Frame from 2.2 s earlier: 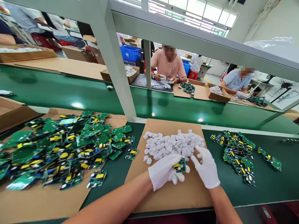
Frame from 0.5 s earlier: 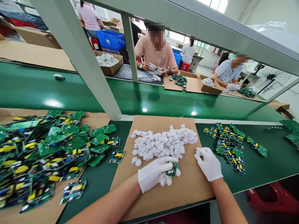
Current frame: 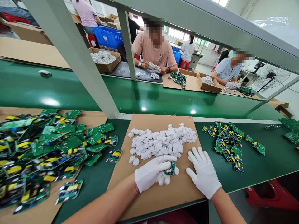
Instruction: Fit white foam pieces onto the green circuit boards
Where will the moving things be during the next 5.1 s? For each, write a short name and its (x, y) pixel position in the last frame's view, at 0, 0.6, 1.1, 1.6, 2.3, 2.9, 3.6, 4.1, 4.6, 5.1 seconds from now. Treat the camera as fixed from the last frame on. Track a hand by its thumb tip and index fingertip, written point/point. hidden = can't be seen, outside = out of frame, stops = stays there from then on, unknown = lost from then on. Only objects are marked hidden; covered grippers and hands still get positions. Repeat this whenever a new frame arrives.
green circuit board: (170, 168) (169, 165) (170, 163) (169, 158) (165, 154) (166, 153) (164, 155) (168, 164) (163, 167) (161, 154)
white foam piece: hidden hidden hidden (175, 159) (171, 157) (168, 157) (167, 160) (168, 164) (167, 162) (164, 158)
left hand: (173, 163)/(176, 161) (171, 163)/(175, 158) (171, 170)/(176, 153) (172, 166)/(176, 152) (170, 156)/(174, 154) (165, 152)/(170, 155) (170, 156)/(173, 156) (167, 160)/(166, 168) (165, 161)/(168, 164) (162, 151)/(165, 151)
right hand: (187, 174)/(187, 156) (185, 172)/(185, 155) (194, 158)/(195, 148) (179, 165)/(178, 161) (174, 159)/(170, 155) (165, 159)/(167, 145) (170, 152)/(163, 147) unknown

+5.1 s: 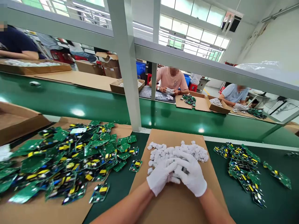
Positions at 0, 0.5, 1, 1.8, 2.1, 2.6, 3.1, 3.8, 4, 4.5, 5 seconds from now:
green circuit board: (180, 167) (181, 164) (187, 161) (184, 162) (163, 126) (150, 125) stops
white foam piece: (180, 173) (177, 170) (182, 167) (182, 168) (167, 147) (150, 123) stops
green circuit board: hidden hidden hidden hidden hidden hidden (139, 134) (176, 154) (175, 154) (183, 164) (183, 167)
white foam piece: hidden hidden hidden hidden hidden hidden hidden (184, 178) (191, 182) (210, 178) hidden
green circuit board: hidden hidden hidden hidden hidden hidden (147, 132) (139, 142) stops
left hand: (180, 164)/(181, 166) (183, 165)/(182, 171) (188, 163)/(191, 162) (187, 166)/(188, 157) (168, 129)/(166, 129) (142, 134)/(144, 130) (147, 138)/(146, 137) (180, 159)/(179, 162) (179, 158)/(180, 160) (187, 169)/(190, 169) (188, 170)/(189, 169)
right hand: (179, 168)/(174, 160) (182, 166)/(177, 155) (189, 163)/(180, 156) (189, 167)/(182, 152) (187, 162)/(184, 151) (184, 167)/(182, 156) (181, 169)/(177, 163) (186, 182)/(184, 180) (188, 183)/(188, 184) (204, 183)/(205, 175) (200, 195)/(200, 174)

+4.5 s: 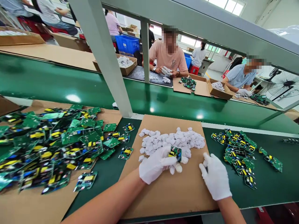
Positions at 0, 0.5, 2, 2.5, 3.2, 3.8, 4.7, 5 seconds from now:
white foam piece: (205, 164) hidden (180, 153) (178, 153) stops
left hand: (179, 160)/(183, 158) (181, 160)/(183, 158) (179, 156)/(182, 145) (180, 152)/(184, 152) (182, 154)/(186, 153) (178, 151)/(184, 149) (179, 152)/(181, 157) (181, 152)/(183, 157)
right hand: (199, 168)/(200, 161) (194, 178)/(196, 160) (183, 157)/(180, 152) (182, 156)/(179, 151) (177, 157)/(181, 141) (178, 155)/(182, 141) (179, 156)/(177, 145) (175, 159)/(178, 144)

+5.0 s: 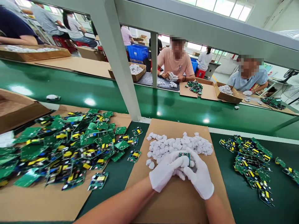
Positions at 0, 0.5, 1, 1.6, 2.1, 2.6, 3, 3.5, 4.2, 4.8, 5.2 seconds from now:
green circuit board: (185, 158) (186, 158) (185, 159) (182, 162) (188, 175) hidden (169, 111) (159, 113) (118, 107) stops
white foam piece: (185, 161) (186, 162) (185, 164) (180, 168) (189, 184) hidden (171, 118) (159, 110) (116, 105) stops
left hand: (188, 158)/(190, 164) (191, 163)/(192, 163) (188, 157)/(193, 161) (191, 164)/(197, 161) (189, 159)/(195, 161) (186, 140)/(185, 140) (165, 112)/(163, 110) (153, 120)/(153, 114) (155, 118)/(154, 113) (136, 137)/(139, 130) (143, 134)/(142, 127)
right hand: (182, 165)/(184, 149) (187, 159)/(181, 152) (184, 161)/(180, 153) (187, 161)/(183, 154) (192, 159)/(182, 152) (196, 159)/(189, 147) (186, 168)/(186, 154) (183, 170)/(179, 161) (182, 169)/(175, 163) (182, 176)/(175, 170) (184, 171)/(179, 165)

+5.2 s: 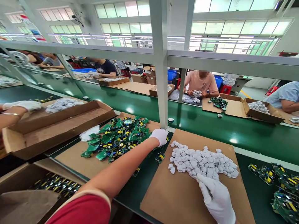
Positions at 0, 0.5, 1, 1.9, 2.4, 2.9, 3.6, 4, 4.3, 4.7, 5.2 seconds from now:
green circuit board: (166, 139) (198, 156) (188, 154) (195, 162) (197, 172) (203, 173) (195, 159) (194, 157) (195, 159) (194, 158) (197, 162)
white foam piece: hidden hidden (196, 179) (221, 197) hidden hidden (204, 162) (204, 162) (203, 166) stops
left hand: (168, 140)/(168, 134) (199, 163)/(203, 155) (186, 158)/(196, 151) (192, 170)/(201, 159) (196, 185)/(206, 168) (204, 185)/(206, 167) (198, 165)/(201, 157) (198, 159)/(200, 155) (200, 163)/(202, 163) (197, 164)/(201, 159) (199, 165)/(203, 159)
right hand: (203, 184)/(198, 175) (216, 177)/(213, 169) (198, 178)/(197, 179) (221, 190)/(217, 190) (228, 215)/(230, 195) (235, 216)/(237, 196) (208, 166)/(201, 160) (208, 168)/(207, 159) (208, 172)/(208, 168) (204, 170)/(205, 169) (203, 173)/(202, 172)

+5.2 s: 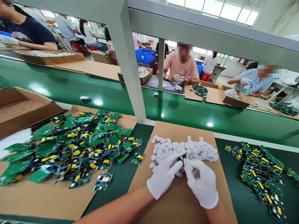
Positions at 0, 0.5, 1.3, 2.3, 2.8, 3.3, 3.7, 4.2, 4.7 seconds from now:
green circuit board: (181, 159) (182, 159) (180, 161) (186, 163) (187, 165) (186, 170) (185, 167) (183, 162) (184, 163)
white foam piece: (186, 162) (185, 163) hidden (186, 168) (189, 165) (189, 169) (188, 168) (183, 166) (184, 167)
left hand: (184, 162)/(187, 153) (187, 162)/(189, 163) (187, 165)/(185, 167) (188, 166)/(193, 167) (187, 166)/(193, 166) (186, 169)/(186, 168) (188, 170)/(189, 164) (189, 166)/(192, 160) (190, 173)/(193, 162)
right hand: (188, 168)/(187, 166) (188, 165)/(188, 158) (184, 169)/(181, 163) (184, 165)/(180, 158) (190, 161)/(182, 159) (187, 167)/(183, 153) (185, 166)/(183, 153) (186, 162)/(183, 151) (186, 162)/(184, 153)

